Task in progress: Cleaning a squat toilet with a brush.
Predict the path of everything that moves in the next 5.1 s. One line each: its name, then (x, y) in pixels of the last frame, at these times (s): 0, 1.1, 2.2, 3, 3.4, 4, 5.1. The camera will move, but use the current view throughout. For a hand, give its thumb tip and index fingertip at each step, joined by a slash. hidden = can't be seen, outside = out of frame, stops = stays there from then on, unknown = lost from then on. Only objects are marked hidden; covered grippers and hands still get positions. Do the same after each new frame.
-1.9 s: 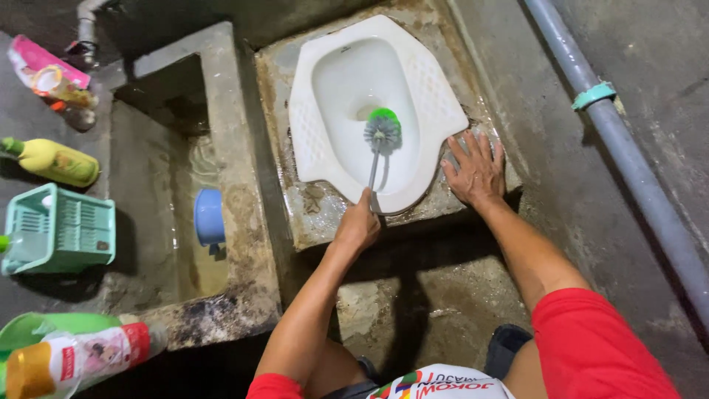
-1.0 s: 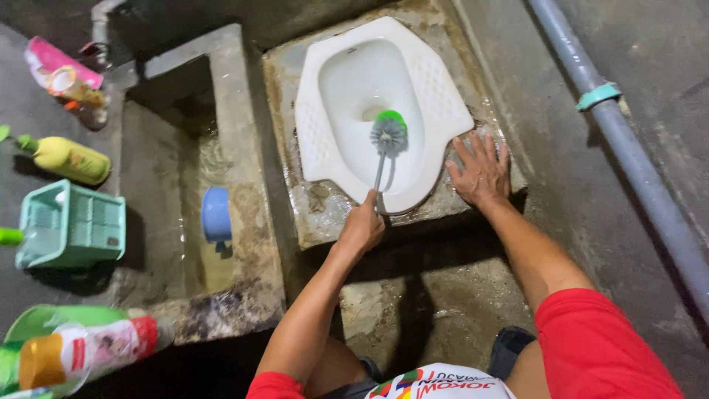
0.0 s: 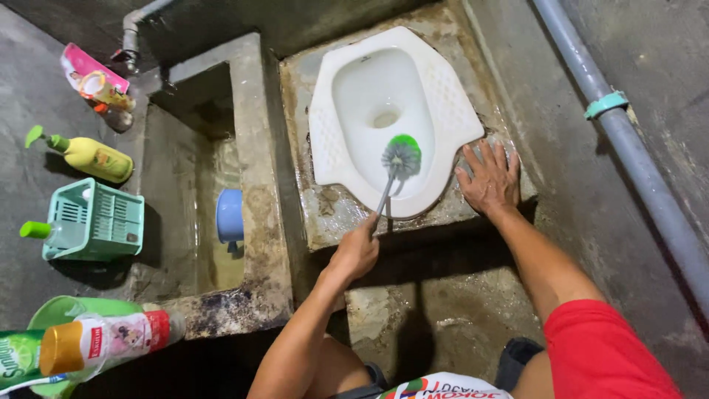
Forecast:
grey toilet brush with green bristles: (393, 173) (393, 166) (387, 150) (387, 151) (389, 179) (382, 164) (388, 181)
left hand: (373, 236)/(373, 212) (372, 233)/(373, 208) (381, 209)/(374, 185) (384, 207)/(376, 187) (366, 246)/(367, 219) (367, 227)/(366, 202) (366, 251)/(365, 222)

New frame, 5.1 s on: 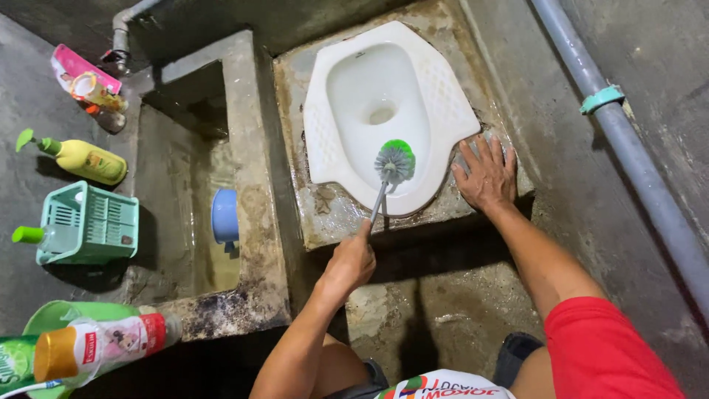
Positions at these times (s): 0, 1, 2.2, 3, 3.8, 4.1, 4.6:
grey toilet brush with green bristles: (387, 180) (386, 162) (384, 158) (379, 154) (381, 159) (384, 180) (382, 151)
left hand: (365, 250)/(364, 221) (373, 224)/(372, 204) (379, 217)/(372, 195) (370, 210)/(368, 198) (368, 214)/(367, 199) (360, 241)/(367, 224) (375, 205)/(368, 188)

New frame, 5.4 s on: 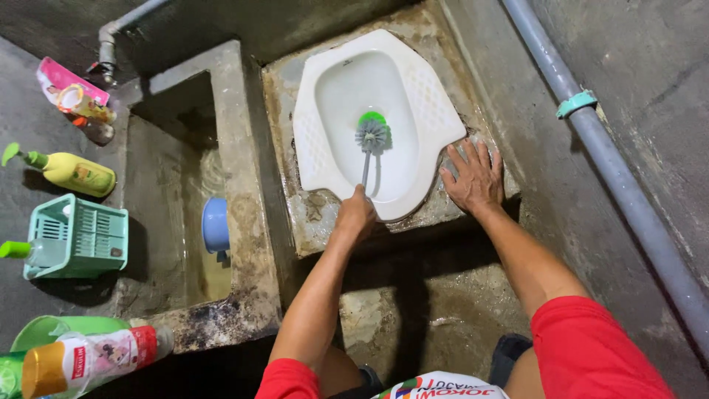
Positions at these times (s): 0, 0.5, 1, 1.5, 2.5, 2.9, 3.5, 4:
grey toilet brush with green bristles: (369, 151) (373, 185) (370, 161) (372, 170) (371, 170) (369, 182) (345, 143) (349, 180)
left hand: (367, 204)/(359, 190) (349, 244)/(354, 229) (362, 221)/(360, 207) (357, 231)/(360, 213) (404, 206)/(408, 211) (348, 205)/(337, 192) (341, 202)/(320, 184) (342, 202)/(320, 183)
right hand: (443, 170)/(451, 144) (442, 170)/(451, 144) (444, 170)/(452, 144) (441, 169)/(450, 144) (394, 242)/(398, 206) (427, 229)/(419, 203) (383, 187)/(378, 164) (404, 231)/(395, 202)

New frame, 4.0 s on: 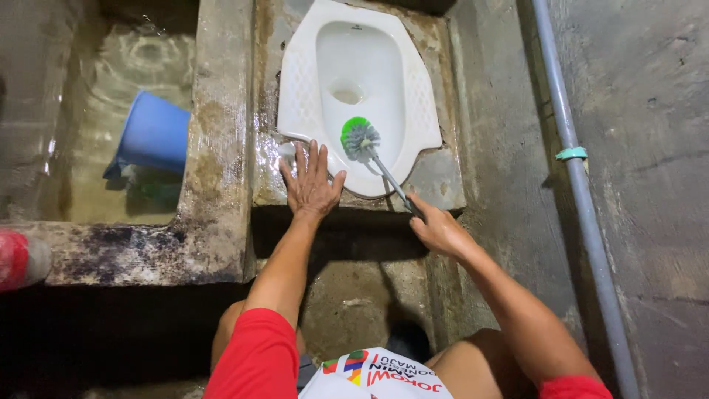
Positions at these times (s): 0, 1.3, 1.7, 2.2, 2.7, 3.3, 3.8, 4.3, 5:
grey toilet brush with green bristles: (372, 154) (361, 131) (363, 137) (361, 135) (357, 116) (365, 141) (365, 151) (355, 120) (352, 117)
right hand: (415, 221)/(408, 191) (396, 201)/(394, 173) (407, 214)/(399, 182) (395, 209)/(390, 178) (383, 186)/(381, 155) (407, 213)/(400, 188) (407, 219)/(400, 191) (380, 186)/(375, 158) (378, 183)/(374, 154)

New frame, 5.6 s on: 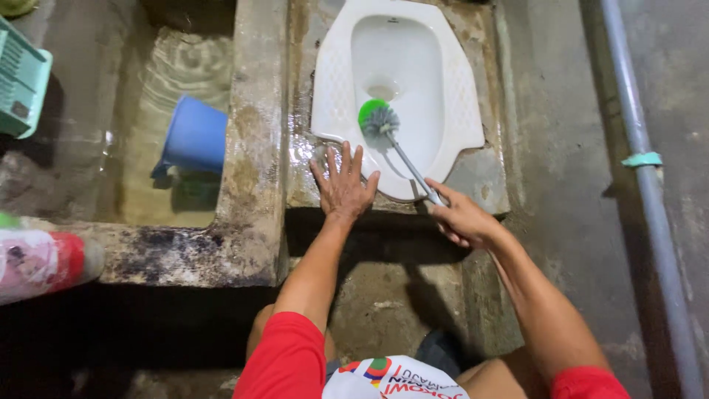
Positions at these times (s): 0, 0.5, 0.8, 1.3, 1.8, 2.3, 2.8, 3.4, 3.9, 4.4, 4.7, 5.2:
grey toilet brush with green bristles: (391, 137) (394, 145) (391, 139) (395, 140) (390, 114) (407, 156) (394, 116) (397, 123) (405, 153) (394, 117) (402, 142) (396, 127)
right hand: (432, 211)/(426, 180) (436, 223)/(426, 188) (429, 213)/(421, 180) (430, 215)/(420, 180) (415, 181)/(410, 152) (449, 229)/(437, 193) (421, 181)/(416, 151) (425, 191)/(420, 160) (446, 226)/(435, 190) (417, 178)/(413, 150) (434, 210)/(426, 178) (420, 192)/(417, 164)

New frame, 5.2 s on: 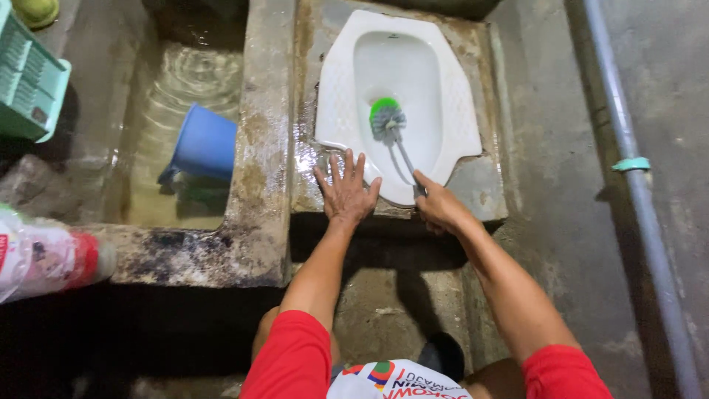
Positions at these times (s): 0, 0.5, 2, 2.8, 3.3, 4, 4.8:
grey toilet brush with green bristles: (397, 135) (405, 161) (390, 128) (393, 129) (408, 166) (415, 173) (406, 166)
right hand: (421, 198)/(417, 171) (445, 232)/(433, 196) (417, 197)/(410, 166) (418, 196)/(412, 164) (457, 236)/(443, 200) (464, 248)/(448, 211) (455, 235)/(440, 197)

